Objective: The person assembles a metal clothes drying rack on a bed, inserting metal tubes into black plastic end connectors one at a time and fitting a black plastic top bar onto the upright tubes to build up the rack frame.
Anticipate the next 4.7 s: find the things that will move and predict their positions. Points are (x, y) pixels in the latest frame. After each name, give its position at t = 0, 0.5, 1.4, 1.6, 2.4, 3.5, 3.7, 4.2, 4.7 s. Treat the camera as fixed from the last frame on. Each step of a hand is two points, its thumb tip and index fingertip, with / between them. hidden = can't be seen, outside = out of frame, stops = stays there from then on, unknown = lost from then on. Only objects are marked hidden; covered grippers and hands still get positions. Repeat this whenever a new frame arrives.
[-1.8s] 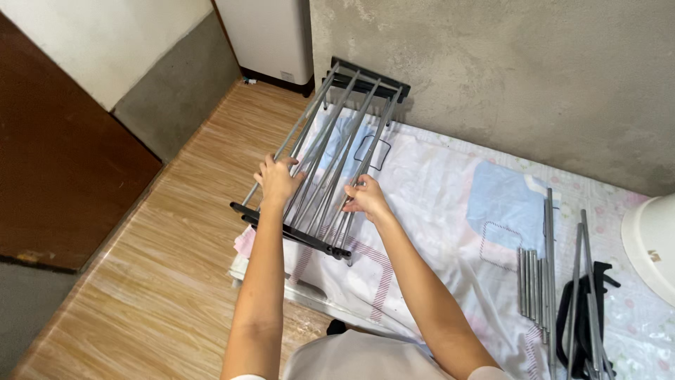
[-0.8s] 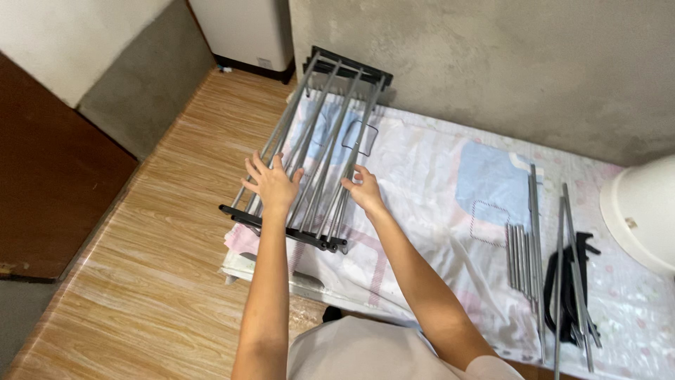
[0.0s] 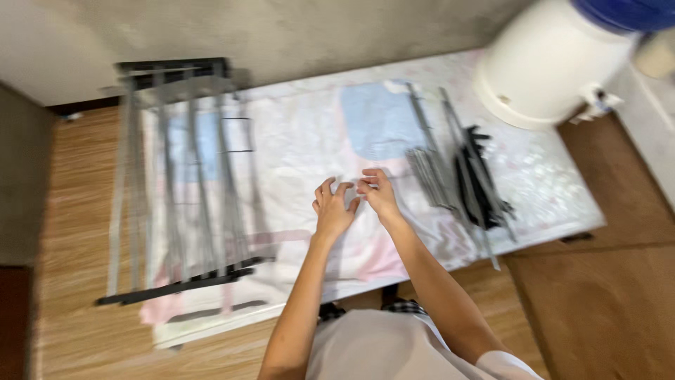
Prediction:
black plastic end connector bar: hidden hidden (467, 163) (463, 158) (363, 194) (331, 199) stops
long metal tube: (471, 169) (471, 169) (471, 169) (471, 169) (471, 169) (471, 169) (471, 169) (473, 166) (403, 171)
left hand: (358, 204)/(351, 186) (436, 185)/(419, 170) (445, 169)/(425, 149) (443, 168)/(421, 152) (372, 185)/(368, 180) (401, 178)/(402, 172) (428, 172)/(430, 167) (439, 176)/(441, 171) (370, 187)/(369, 167)
right hand: (358, 183)/(362, 171) (457, 174)/(454, 168) (474, 161)/(470, 148) (474, 159)/(467, 145) (373, 190)/(362, 178) (414, 182)/(420, 191) (459, 164)/(463, 155) (474, 165)/(479, 160) (421, 174)/(419, 168)

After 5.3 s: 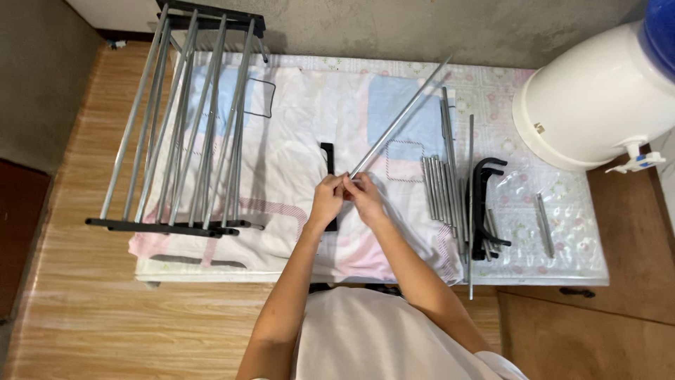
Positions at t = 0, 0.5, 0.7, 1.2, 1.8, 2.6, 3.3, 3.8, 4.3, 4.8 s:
black plastic end connector bar: (330, 179) (330, 179) (331, 187) (352, 197) (362, 185) (363, 174) (362, 169) (362, 172) (360, 186) (355, 205)
long metal tube: (399, 119) (440, 107) (446, 108) (434, 83) (422, 81) (339, 82) (325, 108) (313, 92) (298, 82) (304, 127)
left hand: (341, 182)/(347, 173) (326, 168)/(324, 161) (339, 165)/(326, 159) (345, 176)/(318, 174) (332, 182)/(325, 173) (326, 189)/(321, 173) (326, 165)/(323, 165) (322, 168)/(321, 162) (322, 187)/(313, 172) (311, 186)/(312, 177)
right hand: (345, 175)/(346, 175) (358, 160)/(369, 149) (370, 153)/(378, 148) (351, 150)/(355, 143) (350, 156)/(354, 150) (327, 171)/(327, 164) (329, 175)/(325, 164) (327, 174)/(325, 161) (316, 178)/(320, 168) (326, 187)/(326, 181)

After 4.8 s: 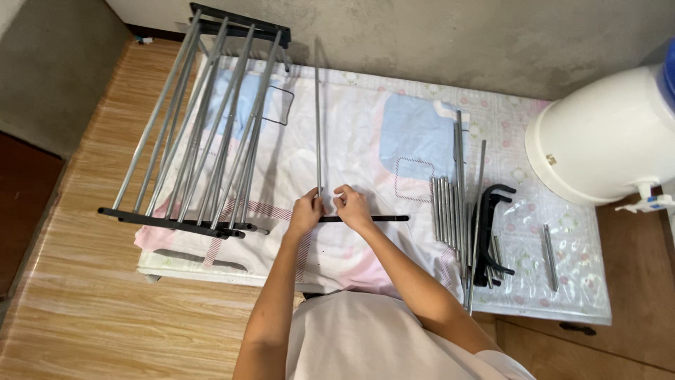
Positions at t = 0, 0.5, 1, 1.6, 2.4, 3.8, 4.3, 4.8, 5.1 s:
black plastic end connector bar: (362, 218) (344, 221) (344, 221) (344, 221) (344, 221) (347, 181) stops
long metal tube: (319, 137) (318, 137) (318, 137) (318, 137) (318, 137) (286, 107) (291, 97) (297, 96) (299, 94)
long metal tube: (462, 196) (462, 196) (462, 196) (466, 202) (401, 165) (428, 134) (409, 100) (339, 87) (356, 88)
left hand: (321, 196)/(322, 188) (335, 208)/(330, 188) (417, 214)/(423, 196) (454, 215)/(445, 191) (322, 186)/(315, 175) (313, 184)/(309, 183) (315, 182)/(311, 180) stops
right hand: (335, 198)/(335, 193) (361, 209)/(358, 206) (447, 207)/(454, 193) (467, 212)/(474, 202) (396, 169)/(390, 177) (357, 173)/(369, 163) (352, 163)/(362, 153) (337, 163)/(339, 152) (338, 161)/(343, 154)

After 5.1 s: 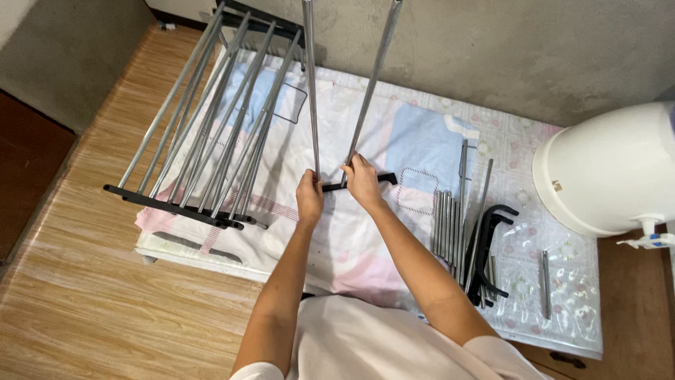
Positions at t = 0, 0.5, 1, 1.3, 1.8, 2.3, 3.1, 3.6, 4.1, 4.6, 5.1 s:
black plastic end connector bar: (351, 184) (355, 184) (356, 180) (356, 180) (353, 185) (355, 220) (351, 237) (343, 236) stops
long metal tube: (312, 95) (309, 103) (306, 104) (307, 99) (306, 104) (331, 96) (326, 149) stops
long metal tube: (369, 95) (366, 99) (360, 112) (352, 105) (356, 97) (365, 100) (349, 154) stops
left hand: (320, 179)/(313, 177) (336, 180)/(341, 160) (345, 178)/(345, 173) (344, 177)/(344, 171) (319, 186)/(312, 181) (325, 179)/(320, 168) (320, 192)/(317, 188) (344, 203)/(343, 186) (347, 215)/(353, 202) (388, 227)/(394, 209) (454, 237)/(454, 211)
right hand: (343, 165)/(349, 158) (344, 164)/(349, 156) (344, 167)/(349, 165) (343, 166)/(346, 161) (339, 177)/(344, 171) (343, 185)/(346, 187) (337, 202)/(341, 191) (348, 215)/(343, 191) (363, 213)/(357, 199) (400, 217)/(398, 208) (463, 239)/(469, 230)

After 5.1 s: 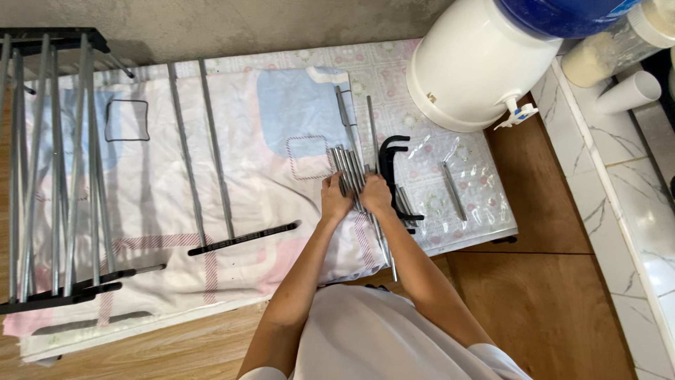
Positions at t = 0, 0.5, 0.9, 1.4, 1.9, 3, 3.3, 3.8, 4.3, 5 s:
black plastic end connector bar: (244, 239) (244, 239) (244, 239) (242, 245) (227, 208) (232, 193) (231, 195) (226, 194) (216, 193) (219, 185)
long metal tube: (187, 155) (187, 155) (187, 155) (192, 156) (128, 105) (129, 107) (127, 108) (131, 104) (129, 96) (128, 85)
long metal tube: (216, 150) (216, 150) (216, 150) (218, 154) (172, 95) (170, 95) (171, 94) (183, 88) (187, 73) (193, 76)
long metal tube: (361, 174) (360, 177) (303, 153) (273, 145) (260, 106) (264, 75) (242, 76) (213, 86) (227, 76) (237, 83)
left hand: (352, 189)/(342, 165) (350, 191)/(343, 170) (241, 189)/(229, 178) (229, 208)/(211, 202) (211, 178)/(199, 178) (212, 182)/(202, 176) (213, 182)/(201, 176) (212, 181)/(200, 174) (224, 158)/(221, 145) (232, 152)/(229, 143)
right hand: (362, 187)/(365, 175) (358, 176)/(361, 169) (297, 163)/(298, 163) (258, 172)/(266, 163) (237, 157)/(242, 150) (245, 161)/(246, 153) (235, 161)/(239, 152) (225, 166)/(228, 158) (238, 166)/(235, 150) (237, 165)/(236, 147)

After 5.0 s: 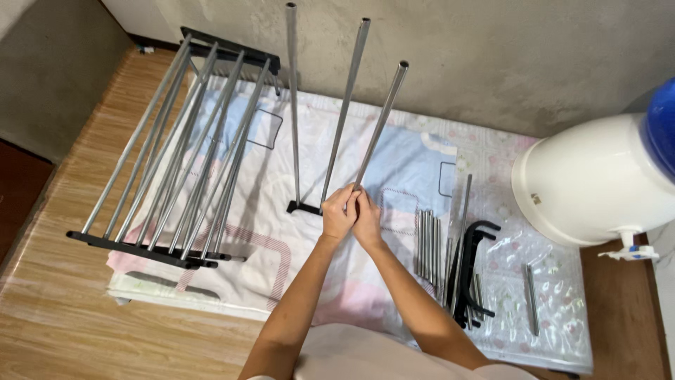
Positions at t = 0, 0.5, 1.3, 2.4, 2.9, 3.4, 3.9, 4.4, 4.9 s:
black plastic end connector bar: (331, 214) (334, 220) (333, 224) (332, 255) (333, 285) stops
long metal tube: (294, 111) (291, 112) (290, 117) (287, 129) (297, 191) (291, 190) stops
long metal tube: (343, 118) (340, 115) (335, 118) (326, 132) (321, 195) (318, 190) stops
long metal tube: (376, 135) (373, 130) (372, 129) (361, 135) (347, 195) (341, 188) stops
long metal tube: (461, 248) (461, 248) (461, 248) (461, 248) (461, 248) (461, 248) (461, 248) (461, 248) (456, 270)
left hand: (355, 192)/(356, 184) (329, 190)/(318, 181) (334, 183)/(321, 173) (325, 210)/(317, 206) (326, 230)/(318, 225) (313, 229)/(308, 209) (382, 250)/(384, 228) (438, 258)/(429, 233) (436, 259)/(428, 235)
right hand: (349, 202)/(355, 187) (351, 200)/(354, 198) (349, 201)/(352, 200) (347, 217)/(348, 212) (343, 233)/(345, 225) (360, 236)/(356, 231) (408, 248)/(406, 241) (463, 264)/(470, 258) (452, 261)/(467, 256)

